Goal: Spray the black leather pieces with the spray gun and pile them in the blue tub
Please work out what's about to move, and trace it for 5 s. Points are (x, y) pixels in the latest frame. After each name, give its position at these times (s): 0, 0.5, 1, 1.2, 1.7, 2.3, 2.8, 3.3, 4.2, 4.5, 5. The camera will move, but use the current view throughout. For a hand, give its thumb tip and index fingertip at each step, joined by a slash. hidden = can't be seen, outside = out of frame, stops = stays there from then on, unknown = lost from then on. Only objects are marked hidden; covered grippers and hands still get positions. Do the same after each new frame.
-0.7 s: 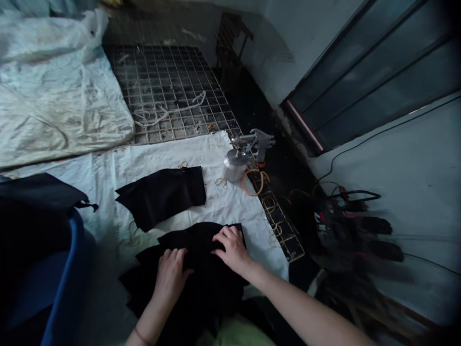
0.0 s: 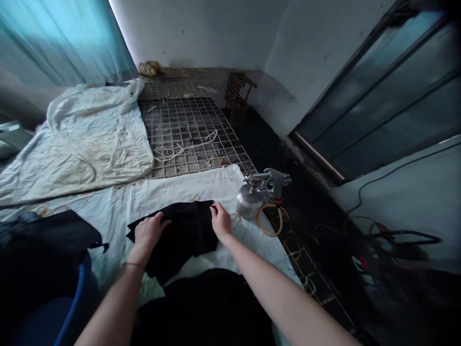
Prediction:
stack of black leather pieces: (180, 235) (169, 233) stops
pile of black leather pieces: (205, 309) (205, 309) (205, 309) (205, 309) (205, 309) (205, 309) (203, 339) outside outside stops
left hand: (168, 222)/(161, 221) (201, 221)/(200, 205) (203, 223)/(197, 205) (204, 223)/(197, 205) (203, 223)/(200, 207) (202, 223)/(200, 207) (198, 325)/(198, 320) (202, 333)/(203, 333) (196, 335)/(198, 323) (199, 336)/(200, 327) (199, 343)/(205, 342)
right hand: (213, 208)/(211, 207) (210, 211)/(208, 204) (208, 203)/(210, 199) (208, 202)/(209, 201) (212, 202)/(209, 200) (204, 223)/(208, 206) (243, 310)/(236, 297) (244, 313)/(239, 308) (247, 324)/(243, 315) (246, 323)/(241, 315) (244, 331)/(242, 321)

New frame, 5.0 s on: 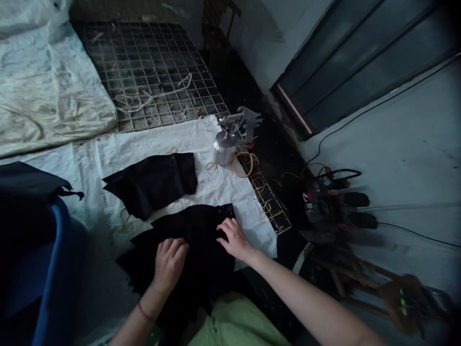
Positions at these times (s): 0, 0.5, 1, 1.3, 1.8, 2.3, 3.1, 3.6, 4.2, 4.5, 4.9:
stack of black leather pieces: (153, 183) (153, 183) (153, 183) (153, 183) (153, 183) (153, 183) (163, 184) (159, 188) (158, 193) (164, 194) (165, 194)
pile of black leather pieces: (187, 253) (187, 253) (188, 253) (188, 251) (185, 253) (186, 252) (203, 222) stops
left hand: (185, 248)/(189, 247) (184, 248)/(181, 251) (184, 247)/(183, 243) (176, 266)/(172, 262) (169, 236)/(168, 237) (159, 247)/(155, 247) (163, 172)/(155, 169) (168, 174)/(174, 161) (180, 188)/(180, 173) (152, 171)/(149, 166) (148, 171)/(141, 171)
right hand: (218, 238)/(217, 232) (224, 239)/(224, 235) (222, 238)/(222, 232) (225, 260)/(223, 255) (208, 242)/(210, 235) (209, 250)/(207, 241) (194, 169)/(196, 165) (192, 169)/(192, 165) (190, 170)/(192, 167) (190, 173)/(193, 170) (193, 173)/(195, 173)

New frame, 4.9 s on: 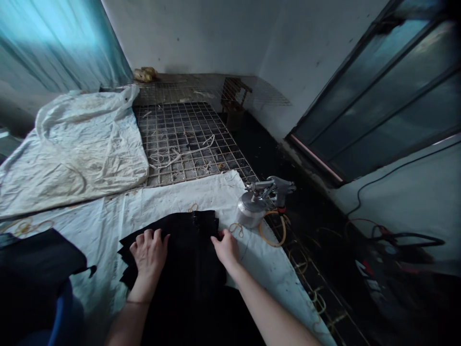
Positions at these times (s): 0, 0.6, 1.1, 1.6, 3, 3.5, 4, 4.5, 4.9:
silver spray gun: (257, 203) (257, 203) (256, 203) (242, 208) (244, 240) (244, 246) (232, 239) (236, 241) (231, 230)
stack of black leather pieces: (179, 258) (173, 259) (175, 267) stops
left hand: (166, 235)/(159, 232) (197, 250)/(193, 230) (210, 270)/(206, 245) (209, 270)/(206, 245) (205, 269)/(206, 250) (207, 270)/(207, 252) stops
right hand: (213, 236)/(216, 236) (218, 238)/(220, 234) (274, 198)/(264, 189) (255, 219)/(242, 203) (237, 238)/(237, 236) (245, 260)/(246, 256) (223, 246)/(239, 247) (228, 252)/(241, 253) (223, 234)/(235, 236)

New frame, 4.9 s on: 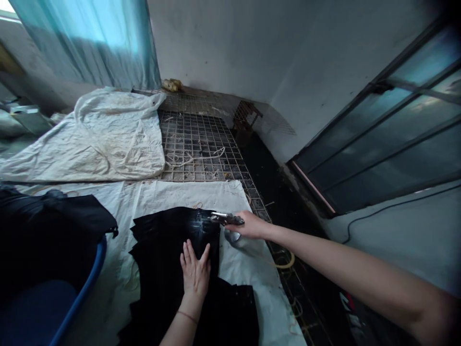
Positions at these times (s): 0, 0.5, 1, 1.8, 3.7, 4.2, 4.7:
silver spray gun: (230, 226) (230, 215) (232, 227) (262, 213) (255, 209) stops
stack of black leather pieces: (174, 255) (174, 255) (174, 255) (174, 255) (175, 248) (153, 265) (172, 285)
left hand: (206, 259)/(207, 243) (206, 258)/(207, 243) (206, 259)/(207, 243) (206, 258)/(207, 242) (160, 242)/(151, 238) unknown
right hand: (226, 224)/(235, 228) (222, 218)/(232, 222) (228, 232)/(237, 236) (271, 208)/(266, 208) (208, 236)/(214, 232) (190, 275)/(165, 259) outside/(194, 345)

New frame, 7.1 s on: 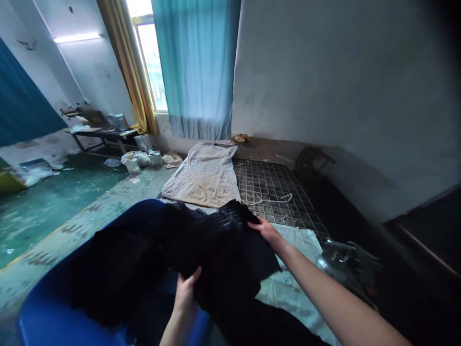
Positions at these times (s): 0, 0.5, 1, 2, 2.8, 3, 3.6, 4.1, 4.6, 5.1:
stack of black leather pieces: (220, 255) (211, 251) (205, 239) (205, 237) (200, 235) (201, 237) hidden hidden hidden hidden
pile of black leather pieces: (277, 329) (277, 329) (277, 329) (277, 329) (277, 329) (277, 329) outside outside outside outside

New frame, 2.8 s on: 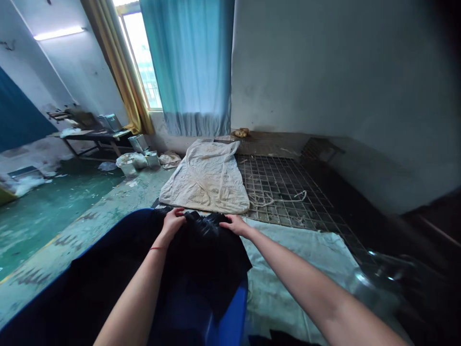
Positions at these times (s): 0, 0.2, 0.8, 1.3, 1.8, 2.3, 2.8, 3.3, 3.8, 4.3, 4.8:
pile of black leather pieces: (281, 339) (281, 339) outside outside outside outside outside outside outside outside outside
left hand: (188, 217)/(185, 210) (184, 222)/(182, 216) outside outside outside outside outside outside outside outside outside
right hand: (219, 225)/(220, 222) (242, 237)/(242, 225) outside outside outside outside outside outside outside outside outside

